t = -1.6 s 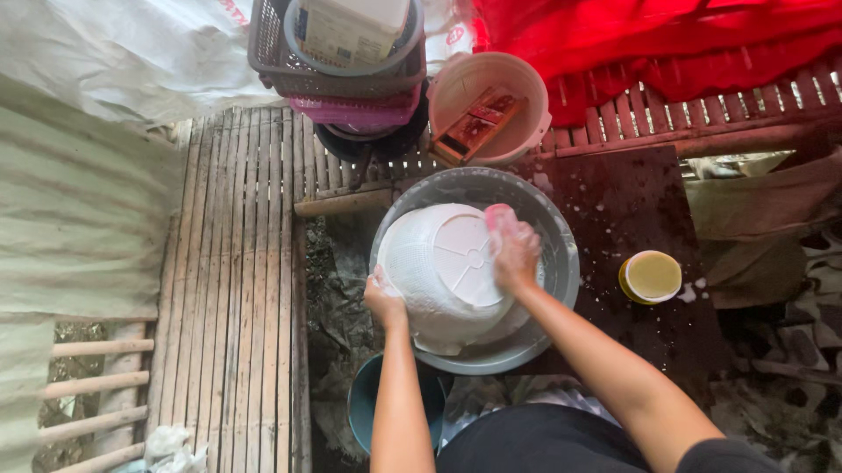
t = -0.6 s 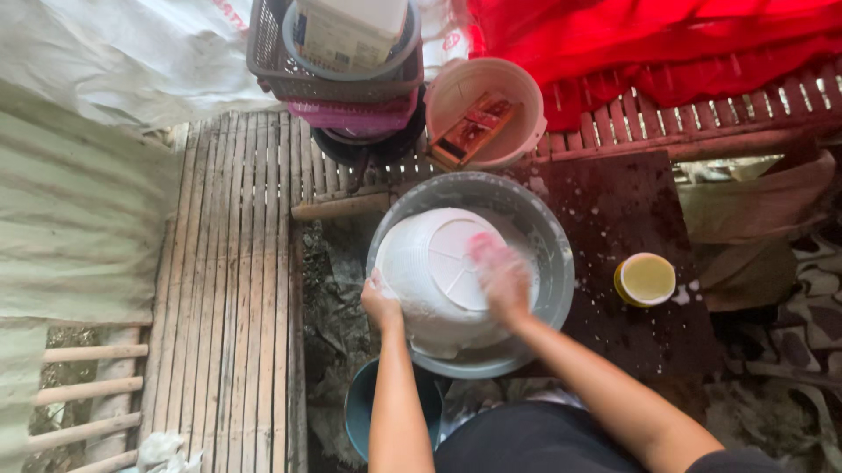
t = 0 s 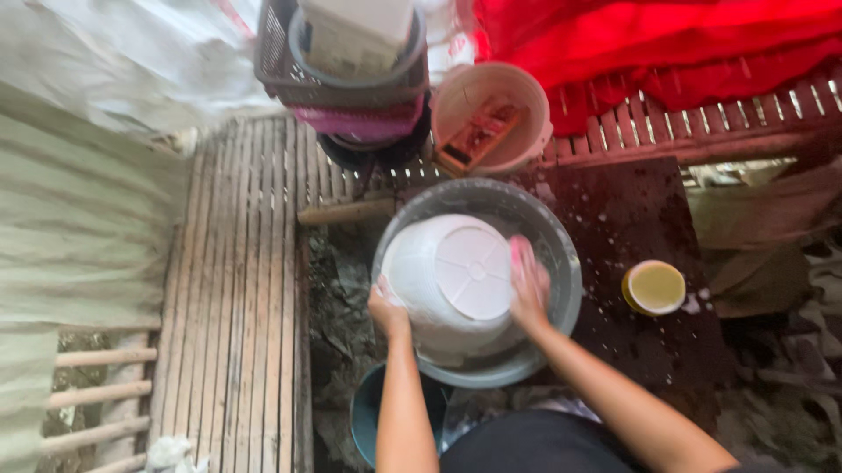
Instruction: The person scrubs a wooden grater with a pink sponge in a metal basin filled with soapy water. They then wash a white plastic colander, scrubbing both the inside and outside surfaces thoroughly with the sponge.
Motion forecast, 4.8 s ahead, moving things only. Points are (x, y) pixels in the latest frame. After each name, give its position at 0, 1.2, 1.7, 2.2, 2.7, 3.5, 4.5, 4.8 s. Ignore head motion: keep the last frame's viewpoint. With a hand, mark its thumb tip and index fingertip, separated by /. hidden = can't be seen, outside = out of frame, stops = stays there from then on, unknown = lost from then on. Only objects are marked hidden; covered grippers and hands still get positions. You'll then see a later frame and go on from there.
white plastic colander: (449, 284) (463, 259) (463, 263) (466, 268) (464, 266) (462, 280) (465, 284) (464, 276)
pink scrubbing sponge: (521, 255) (448, 244) (495, 202) (475, 216) (488, 209) (499, 210) (494, 218) (463, 246)
left hand: (379, 275)/(385, 284) (423, 236)/(418, 244) (432, 252)/(427, 265) (435, 252)/(436, 249) (424, 251)/(423, 271) (405, 280)/(399, 273) (404, 273)/(393, 256) (414, 245)/(410, 261)
right hand: (516, 280)/(517, 253) (460, 268)/(454, 244) (489, 219)/(483, 201) (480, 242)/(486, 234) (501, 229)/(498, 214) (503, 224)/(502, 214) (497, 237)/(498, 227) (475, 267)/(473, 256)

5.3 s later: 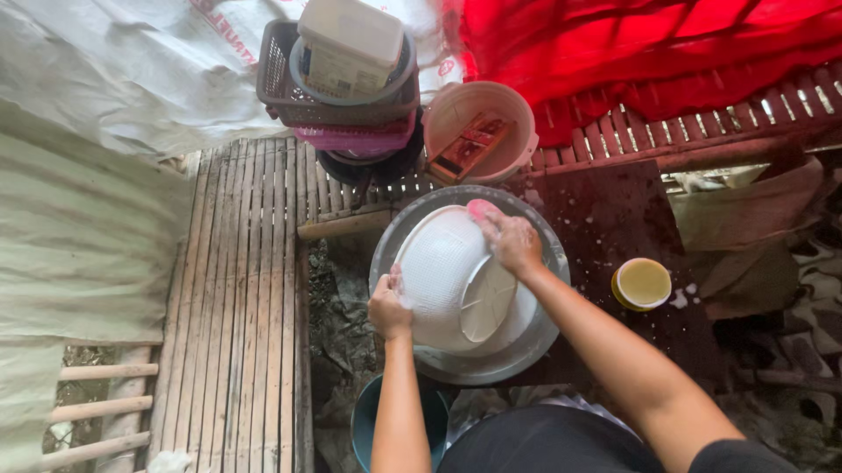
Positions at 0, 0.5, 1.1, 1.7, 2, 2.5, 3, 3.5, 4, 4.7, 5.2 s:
pink scrubbing sponge: (482, 212) (489, 220) (445, 253) (471, 222) (438, 253) (498, 219) (477, 222) (446, 223) (433, 233) (484, 204) (486, 214)
left hand: (395, 268)/(397, 286) (407, 274)/(401, 274) (406, 264)/(409, 282) (403, 254)/(399, 267) (395, 273)/(395, 283) (383, 299)/(390, 294) (402, 241)/(406, 261) (388, 245)/(394, 254) (398, 263)/(388, 258) (404, 293)/(407, 289) (398, 253)/(398, 269)
right hand: (480, 224)/(481, 214) (489, 233)/(489, 226) (456, 269)/(456, 257) (475, 250)/(474, 240) (457, 281)/(447, 270) (500, 231)/(505, 223) (470, 237)/(476, 230) (454, 250)/(453, 244) (442, 259)/(442, 250) (480, 214)/(489, 206) (489, 233)/(494, 235)

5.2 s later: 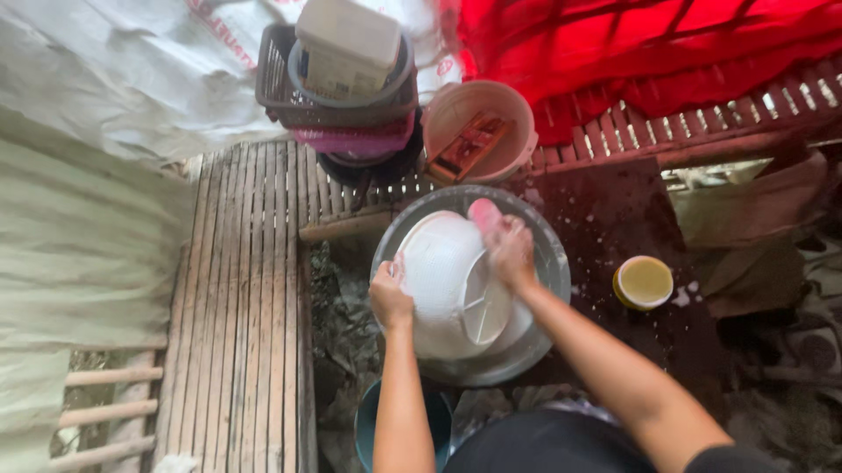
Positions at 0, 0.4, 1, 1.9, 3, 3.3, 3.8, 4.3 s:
white plastic colander: (455, 284) (452, 288) (464, 293) (453, 284) (446, 273) (452, 262) (457, 281) (454, 290)
pink scrubbing sponge: (484, 214) (482, 213) (471, 230) (465, 228) (469, 223) (446, 258) (465, 208) (476, 220)
left hand: (397, 254)/(397, 270) (390, 268)/(393, 279) (407, 267)/(409, 270) (392, 278)/(399, 290) (391, 254)/(395, 275) (402, 261)/(406, 281) (396, 274)/(399, 269) (404, 239)/(410, 256)
right hand: (487, 233)/(493, 235) (474, 229)/(480, 226) (477, 260)/(471, 241) (481, 243)/(475, 238) (480, 246)/(477, 239) (457, 286)/(452, 265) (475, 235)/(477, 227) (474, 243)/(472, 226)

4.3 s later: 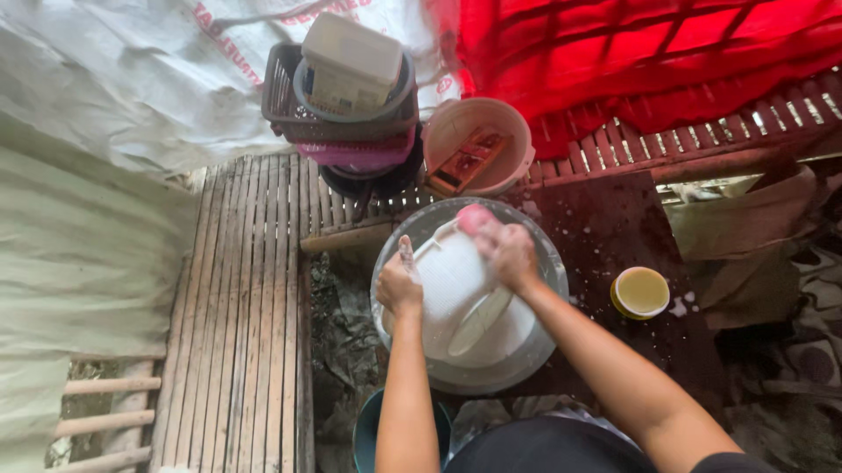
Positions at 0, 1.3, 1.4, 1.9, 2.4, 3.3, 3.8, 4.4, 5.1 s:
white plastic colander: (454, 289) (450, 268) (448, 270) (466, 295) (463, 292) (445, 273) (458, 278) (424, 271) (443, 259)
pink scrubbing sponge: (475, 219) (446, 227) (472, 208) (492, 226) (466, 244) (516, 256) (514, 270) (511, 287) (442, 329)
left hand: (404, 239)/(411, 257) (384, 271)/(393, 272) (379, 289)/(384, 283) (406, 277)/(403, 287) (405, 279)/(405, 289) (387, 270)/(385, 280) (395, 298)/(386, 273) (391, 288)/(385, 259) (417, 276)/(408, 241)
right hand: (473, 242)/(471, 226) (453, 255)/(453, 242) (471, 228)/(473, 218) (492, 239)/(492, 248) (468, 267)/(470, 260) (516, 254)/(515, 252) (492, 312)/(486, 290) (502, 282)/(506, 275) (442, 336)/(436, 322)

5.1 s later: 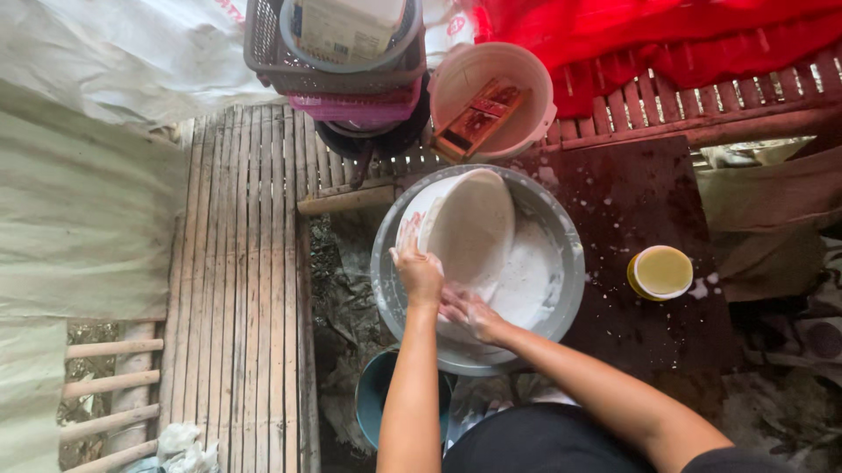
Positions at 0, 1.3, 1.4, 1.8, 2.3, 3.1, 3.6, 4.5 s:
white plastic colander: (457, 236) (462, 235) (466, 231) (461, 229) (457, 235) (452, 226) (462, 235) (461, 260)
pink scrubbing sponge: (449, 304) (458, 276) (473, 254) hidden hidden (423, 274) (439, 277) (465, 283)
left hand: (427, 253)/(418, 215) (423, 244)/(425, 207) (430, 254)/(423, 216) (438, 255)/(443, 210) (435, 251)/(442, 207) (409, 265)/(392, 228) (415, 259)/(408, 214) (412, 247)/(404, 225)
right hand: (448, 311)/(442, 295) (472, 290)/(470, 278) (489, 277)/(483, 261) (442, 295)/(435, 285) (437, 293)/(432, 292) (424, 295)/(418, 280) (440, 304)/(442, 279) (472, 298)/(467, 283)

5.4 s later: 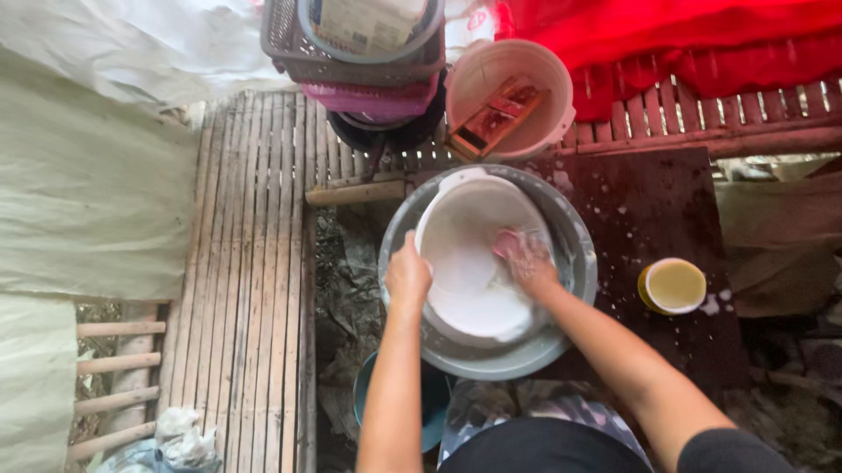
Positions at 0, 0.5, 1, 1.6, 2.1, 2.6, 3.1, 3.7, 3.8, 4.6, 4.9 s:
white plastic colander: (482, 255) (490, 267) (493, 264) (495, 267) (495, 264) (490, 264) (494, 264) (488, 265) (489, 264) (472, 260) (475, 263)
pink scrubbing sponge: (507, 244) (494, 237) (481, 238) (472, 241) (441, 254) (486, 267) (486, 239) (452, 279) (476, 273) (472, 182) (480, 179)
left hand: (418, 264)/(410, 239) (431, 298)/(410, 284) (437, 297)/(413, 282) (435, 297)/(415, 285) (437, 294)/(420, 282) (429, 291)/(411, 277) (431, 290)/(415, 275) (426, 284)/(407, 272) (428, 285)/(410, 273) (429, 285)/(418, 240) (432, 288)/(422, 244)
right hand: (499, 265)/(502, 246) (489, 250)/(494, 237) (484, 255)/(484, 239) (457, 239)/(481, 221) (448, 238)/(453, 227) (498, 292)/(486, 277) (484, 259)/(488, 233) (461, 291)/(452, 270) (481, 293)/(474, 268) (457, 202)/(475, 184) (462, 206)/(484, 175)

